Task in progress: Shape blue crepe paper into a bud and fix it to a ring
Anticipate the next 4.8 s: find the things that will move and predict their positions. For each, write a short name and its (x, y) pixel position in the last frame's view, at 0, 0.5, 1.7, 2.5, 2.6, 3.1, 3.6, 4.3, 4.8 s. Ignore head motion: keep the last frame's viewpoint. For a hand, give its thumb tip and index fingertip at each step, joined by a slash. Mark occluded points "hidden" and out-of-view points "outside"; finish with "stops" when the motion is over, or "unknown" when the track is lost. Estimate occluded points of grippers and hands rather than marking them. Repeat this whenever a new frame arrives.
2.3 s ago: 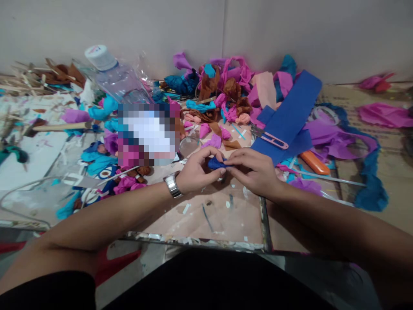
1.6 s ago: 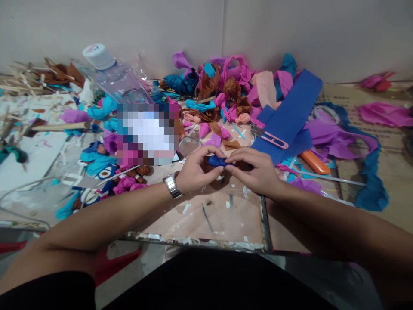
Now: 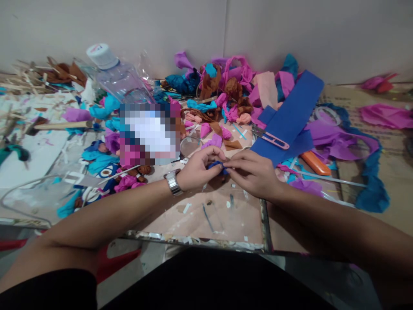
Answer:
left hand: (226, 170)/(225, 160) (224, 166)/(222, 159) (227, 175)/(230, 156) (229, 164)/(222, 161) (228, 163)/(221, 162) (227, 156)/(219, 157) (229, 159)/(220, 156) stops
right hand: (230, 169)/(222, 167) (228, 173)/(219, 164) (228, 163)/(224, 163) (231, 160)/(227, 162) (231, 159)/(227, 162) (232, 167)/(223, 165) (233, 169)/(221, 173) (230, 170)/(225, 171) (229, 166)/(226, 166)

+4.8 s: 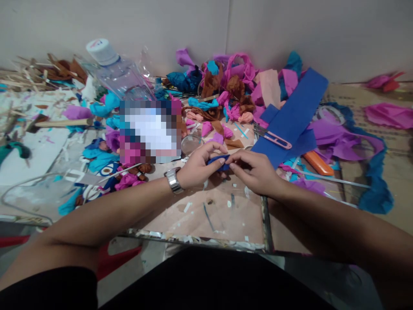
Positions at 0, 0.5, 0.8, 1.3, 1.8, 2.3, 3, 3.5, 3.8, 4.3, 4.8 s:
left hand: (230, 160)/(225, 153) (232, 164)/(229, 153) (232, 166)/(229, 154) (232, 167)/(228, 152) (231, 167)/(229, 153) (231, 168)/(230, 155) (229, 164)/(223, 158) (228, 161)/(224, 157) (228, 164)/(225, 159) (229, 166)/(226, 161) (229, 169)/(227, 160)
right hand: (230, 165)/(227, 166) (229, 166)/(229, 160) (231, 164)/(228, 152) (230, 162)/(231, 162) (233, 164)/(227, 164) (230, 164)/(227, 163) (230, 169)/(224, 164) (231, 168)/(225, 168) (228, 174)/(225, 170) (229, 172)/(227, 170) (228, 168)/(229, 166)

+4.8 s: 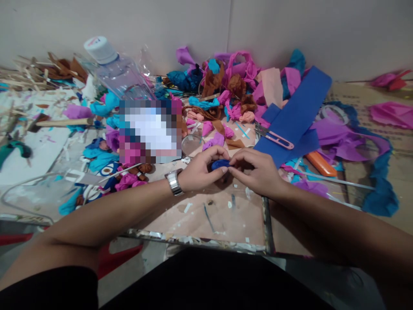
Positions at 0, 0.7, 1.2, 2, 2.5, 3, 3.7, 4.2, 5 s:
small blue crepe paper bud: (220, 164) (221, 162) (220, 162) (223, 156) (221, 158) (221, 160) (216, 158) (217, 158) (218, 163)
left hand: (230, 169)/(228, 161) (228, 171)/(227, 155) (227, 172)/(227, 153) (232, 168)/(225, 150) (231, 169)/(225, 150) (230, 167)/(228, 155) (229, 165)/(226, 155) (230, 164)/(223, 158) (230, 171)/(228, 158)
right hand: (229, 169)/(230, 166) (228, 167)/(228, 157) (230, 164)/(226, 162) (230, 163)/(232, 162) (230, 164)/(229, 160) (230, 163)/(227, 160) (230, 168)/(219, 162) (230, 164)/(223, 157) (227, 162)/(230, 166)

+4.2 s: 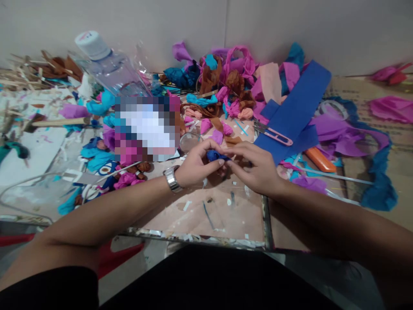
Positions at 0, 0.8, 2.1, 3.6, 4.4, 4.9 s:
left hand: (229, 162)/(222, 155) (228, 168)/(227, 155) (228, 166)/(224, 155) (224, 166)/(224, 152) (225, 164)/(223, 148) (228, 163)/(225, 141)
right hand: (229, 162)/(222, 154) (225, 159)/(228, 163) (226, 157)/(229, 159) (228, 164)/(227, 164) stops

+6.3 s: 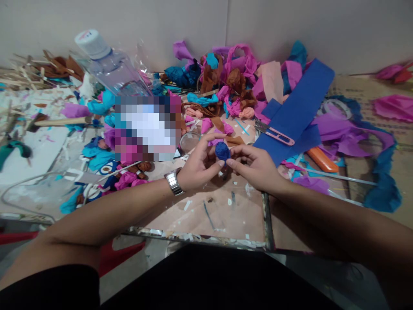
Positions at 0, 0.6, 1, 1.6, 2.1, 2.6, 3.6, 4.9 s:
left hand: (229, 164)/(226, 138) (230, 166)/(229, 146) (228, 163)/(226, 146) (230, 167)/(228, 147) (229, 162)/(226, 145) (229, 163)/(228, 146) (230, 166)/(228, 155) (227, 163)/(221, 155)

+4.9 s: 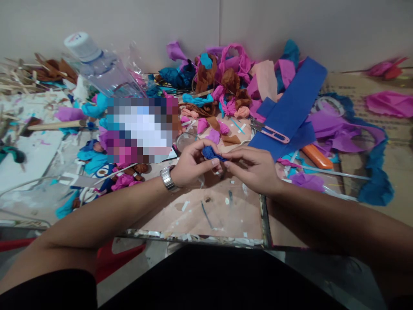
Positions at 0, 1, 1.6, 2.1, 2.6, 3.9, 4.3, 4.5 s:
small blue crepe paper bud: (210, 154) (211, 155) (212, 156) (212, 153) (211, 154) (218, 150) stops
left hand: (223, 162)/(217, 154) (223, 164)/(217, 155) (222, 166)/(219, 154) (219, 161)/(218, 148) (217, 158)/(220, 149) (226, 164)/(219, 138) stops
right hand: (225, 163)/(220, 158) (221, 163)/(221, 158) (224, 157)/(228, 155) (225, 161)/(222, 156) (222, 164)/(220, 160) (223, 164)/(224, 163) (223, 164)/(226, 160) (224, 164)/(227, 158)

